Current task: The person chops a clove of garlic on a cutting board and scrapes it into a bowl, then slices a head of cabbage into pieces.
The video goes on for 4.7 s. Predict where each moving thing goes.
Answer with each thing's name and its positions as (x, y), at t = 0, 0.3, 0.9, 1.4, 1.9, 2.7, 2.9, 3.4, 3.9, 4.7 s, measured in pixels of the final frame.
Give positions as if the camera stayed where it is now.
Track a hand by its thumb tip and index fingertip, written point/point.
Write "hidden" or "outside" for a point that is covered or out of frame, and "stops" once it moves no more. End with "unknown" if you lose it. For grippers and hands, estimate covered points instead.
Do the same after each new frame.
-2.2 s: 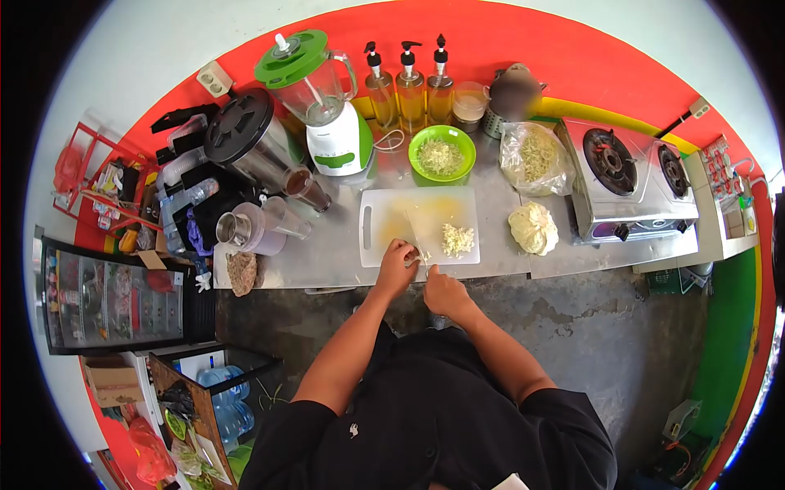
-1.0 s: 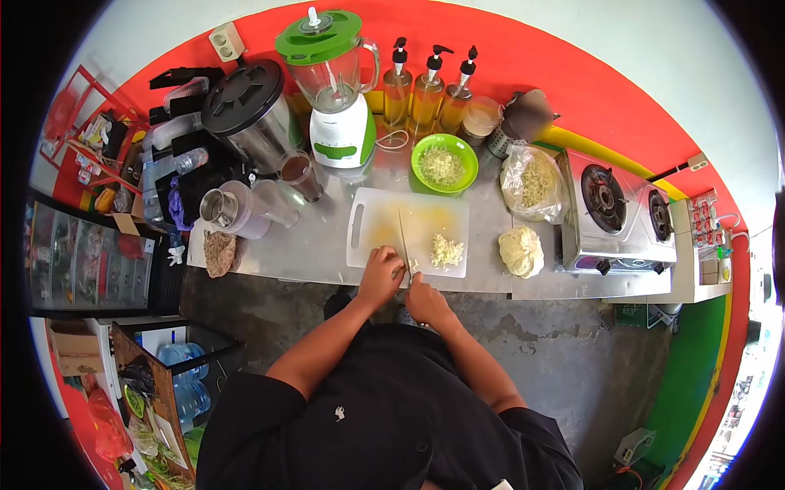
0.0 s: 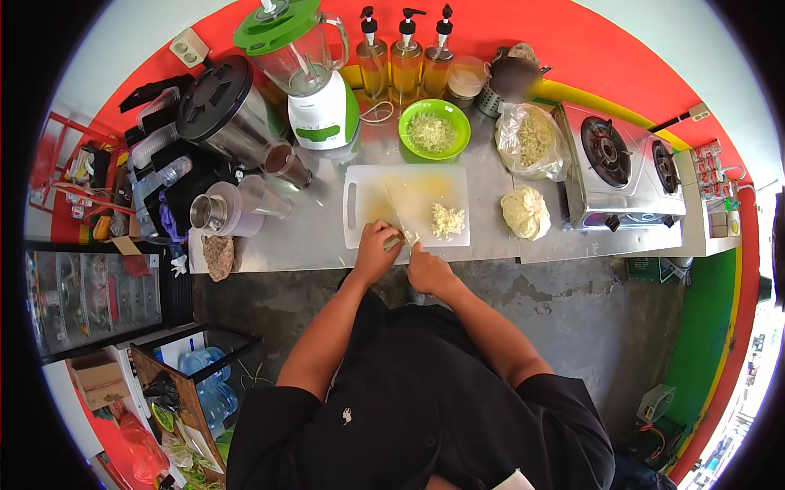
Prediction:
kitchen knife: (406, 233) (404, 234) (401, 232) (399, 232) (433, 221) (432, 220) (424, 222) (405, 231) (402, 230) (399, 229)
right hand: (413, 263)/(422, 248) (418, 265)/(424, 251) (414, 267)/(422, 255) (412, 265)/(420, 254) (432, 254)/(441, 245) (434, 252)/(443, 246) (427, 256)/(436, 247) (411, 263)/(421, 254) stops

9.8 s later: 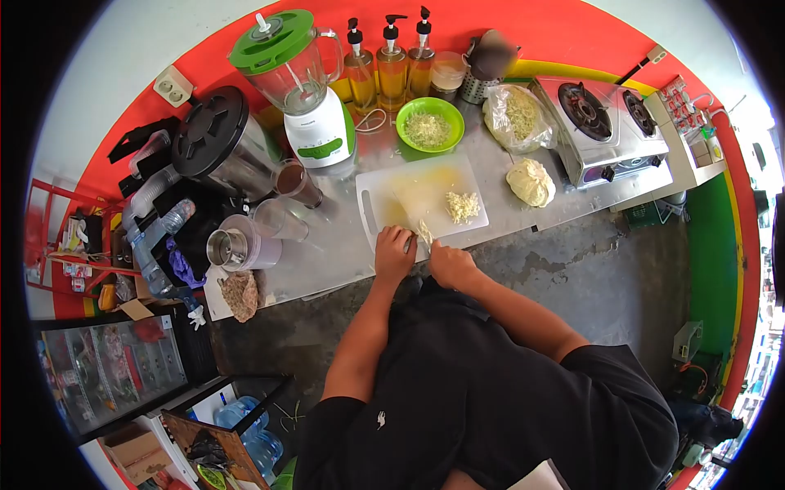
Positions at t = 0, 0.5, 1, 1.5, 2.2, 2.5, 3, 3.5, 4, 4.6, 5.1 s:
kitchen knife: (422, 230) (418, 232) (413, 226) (410, 224) (413, 229) (413, 232) (408, 225) (421, 227) (457, 210) (462, 214) (442, 224)
left hand: (414, 236)/(412, 234) (414, 239)/(413, 236) (414, 235)/(411, 233) (412, 237)/(410, 235) (409, 235)/(407, 230) (408, 236)/(407, 231) (408, 234)/(407, 231) (408, 230)/(408, 228) (419, 243)/(427, 239) (431, 217)/(428, 215) (362, 217)/(351, 211)
right hand: (437, 258)/(441, 249) (434, 259)/(437, 249) (427, 254)/(433, 246) (425, 251)/(431, 242) (423, 257)/(432, 246) (424, 261)/(433, 250) (420, 257)/(428, 247) (432, 261)/(440, 250) (462, 238)/(469, 230) (471, 246)/(479, 240) (459, 253)/(465, 244)

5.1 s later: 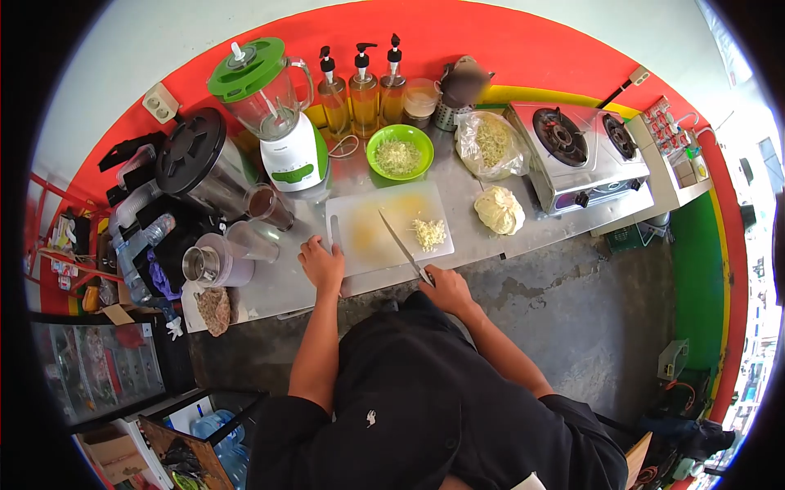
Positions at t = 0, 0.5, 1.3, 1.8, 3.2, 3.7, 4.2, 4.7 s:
kitchen knife: (406, 251) (428, 247) (419, 221) (410, 203) (420, 163) (417, 188) (427, 179) (417, 163)
white cutting board: (389, 228) (389, 228) (380, 235) (366, 231) (387, 196) (396, 192) stops
pile of chopped garlic: (429, 234) (429, 234) (430, 227) (410, 197) (403, 154) (421, 136) (411, 144) (411, 144)
left hand: (329, 242)/(319, 236) (336, 245)/(325, 250) (335, 257)/(345, 261) (341, 281)/(348, 276) (392, 231)/(396, 230) (401, 221)/(409, 225) (401, 226)/(409, 228) (405, 223)/(415, 228)
right hand: (421, 280)/(428, 272) (438, 280)/(445, 273) (452, 252)/(451, 249) (450, 209)/(446, 206) (448, 163)/(440, 159) (455, 188)/(441, 180) (463, 181)/(451, 176) (446, 167)/(440, 165)

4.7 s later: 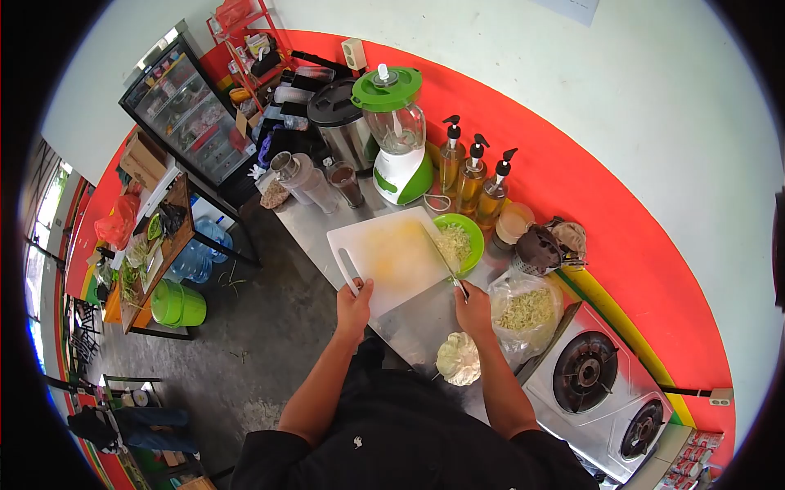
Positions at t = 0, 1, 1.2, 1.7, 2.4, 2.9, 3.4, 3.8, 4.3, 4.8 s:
kitchen knife: (444, 261) (412, 273) (442, 264) (377, 270) (408, 277) (407, 275) (413, 266) (450, 270) (427, 260) (423, 260)
white cutting board: (391, 260) (384, 260) (378, 260) (385, 262) (380, 258) (374, 253) (376, 262) (374, 261) stops
left hand: (370, 277)/(372, 287) (361, 278)/(363, 285) (356, 279)/(357, 288) (361, 284)/(366, 292) (355, 281)/(361, 285) (349, 275)/(356, 279) (347, 282)/(352, 286) (341, 278)/(346, 283) stops
right hand: (457, 286)/(459, 281) (434, 302)/(434, 292) (455, 290)/(457, 283) (399, 296)/(403, 283) (431, 303)/(431, 291) (430, 304)/(432, 292) (432, 299)/(436, 288) (454, 290)/(458, 283) (438, 291)/(442, 281) (434, 288)/(439, 281)

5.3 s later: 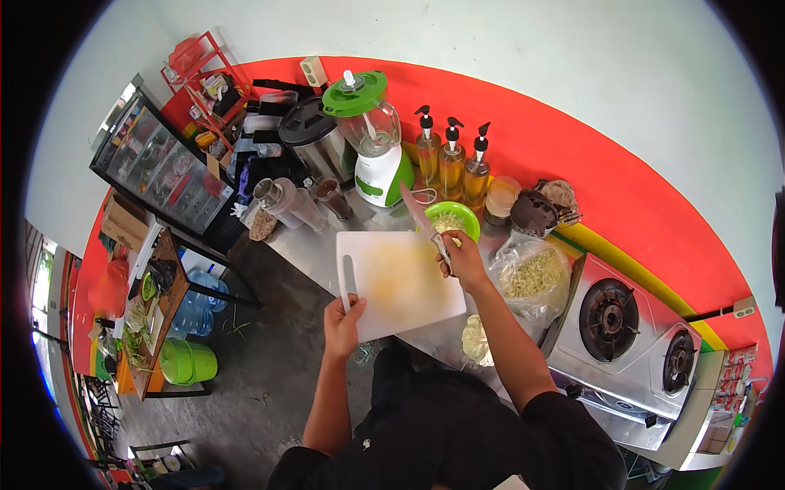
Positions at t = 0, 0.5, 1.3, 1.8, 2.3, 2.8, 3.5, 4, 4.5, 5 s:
kitchen knife: (427, 229) (445, 239) (415, 246) (338, 239) (288, 228) (275, 254) (306, 284) (292, 290) stops
white cutting board: (400, 284) (415, 269) (395, 265) (380, 262) (362, 274) (370, 288) (393, 287) (385, 285) stops
head of cabbage: (480, 341) (480, 341) (480, 341) (480, 341) (480, 341) (480, 341) (480, 341) (484, 337) (492, 337) (462, 308)
left hand: (360, 295)/(363, 305) (390, 284)/(391, 296) (372, 281)/(371, 294) (352, 268)/(351, 279) (334, 269)/(326, 279) (343, 272)/(337, 279) (353, 283)/(361, 266) (403, 303)/(420, 292) (474, 339)/(493, 318) (436, 307)/(456, 297)
right hand: (445, 232)/(441, 233) (464, 247)/(467, 254) (476, 264)/(474, 246) (476, 298)/(485, 290) (420, 341)/(432, 340) (396, 346)/(412, 339) (407, 336)/(424, 327) (469, 353)/(484, 350) (482, 347)/(507, 347) (448, 323)/(473, 317)

